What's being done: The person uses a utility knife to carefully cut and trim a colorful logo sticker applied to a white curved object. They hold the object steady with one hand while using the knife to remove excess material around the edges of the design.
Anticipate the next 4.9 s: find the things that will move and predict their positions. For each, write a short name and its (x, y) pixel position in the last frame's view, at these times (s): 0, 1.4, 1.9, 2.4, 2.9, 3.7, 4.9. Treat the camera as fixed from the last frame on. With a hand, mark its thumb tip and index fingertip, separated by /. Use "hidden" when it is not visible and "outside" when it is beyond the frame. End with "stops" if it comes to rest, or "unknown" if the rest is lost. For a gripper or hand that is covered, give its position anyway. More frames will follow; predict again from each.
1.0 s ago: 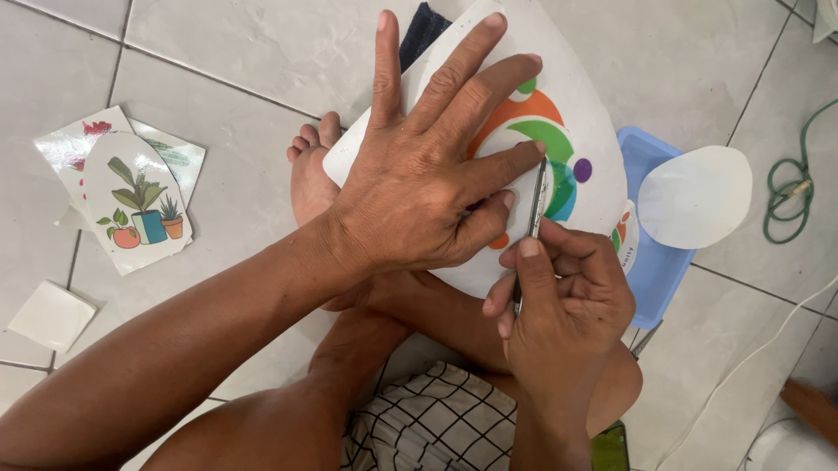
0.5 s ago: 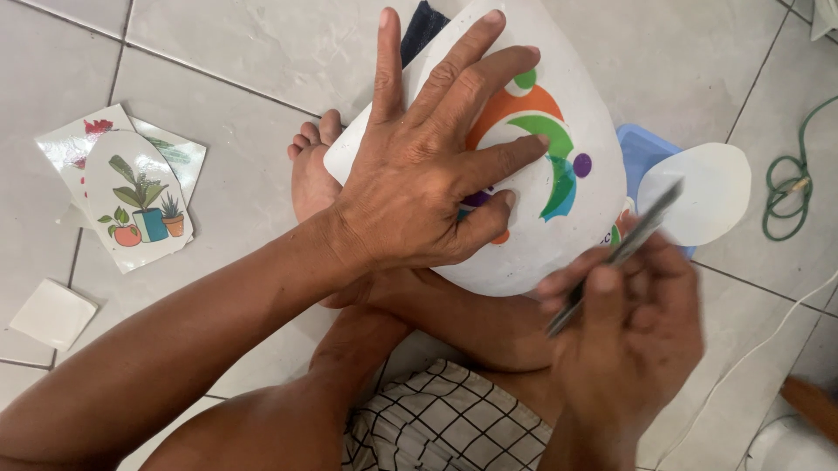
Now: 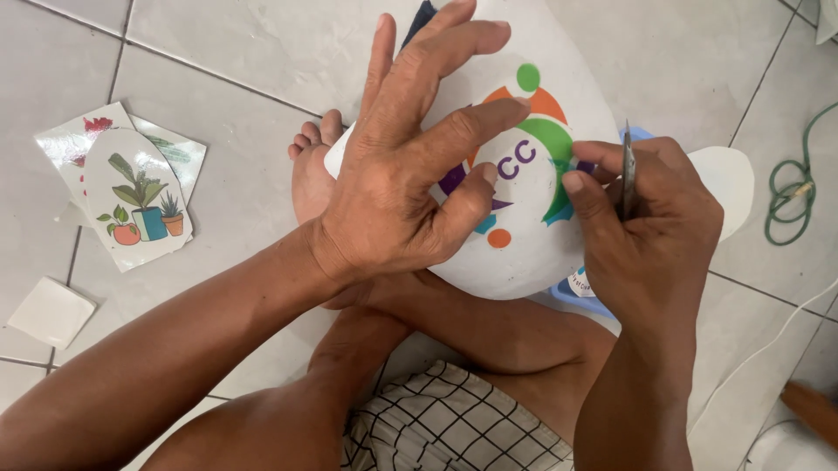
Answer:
metal utility knife: (628, 177) (670, 214) (670, 212) (665, 203) (669, 183) (660, 185) (641, 210)
left hand: (474, 159)/(519, 121) (521, 262)/(578, 218) (511, 273)/(542, 216) (491, 275)/(543, 218) (488, 289)/(529, 229) (508, 295)/(531, 237) (471, 247)/(487, 205)
right hand: (575, 167)/(579, 148) (599, 204)/(654, 176) (593, 206)/(651, 174) (576, 202)/(657, 172) (571, 182)/(678, 143) (572, 191)/(664, 144) (535, 223)/(661, 158)

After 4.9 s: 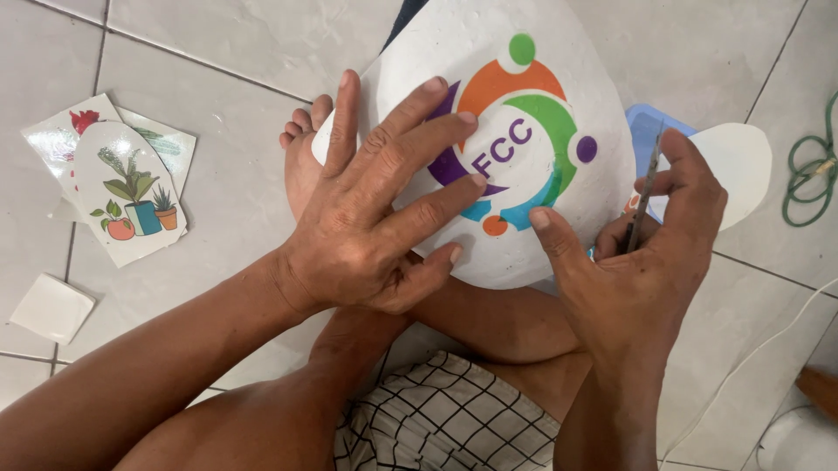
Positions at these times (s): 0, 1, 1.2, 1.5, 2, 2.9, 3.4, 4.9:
metal utility knife: (646, 192) (662, 158) (663, 152) (667, 140) (672, 143) (661, 148) (644, 123) (652, 114)
left hand: (459, 236)/(476, 190) (485, 263)/(520, 211) (504, 260)/(524, 206) (492, 249)/(518, 208) (496, 254)/(523, 204) stops
right hand: (531, 209)/(668, 134) (580, 158)/(668, 114) (571, 161)/(675, 110) (563, 148)/(685, 95) (566, 156)/(691, 95) (566, 171)/(680, 98) (554, 167)/(657, 68) (556, 159)/(662, 59)

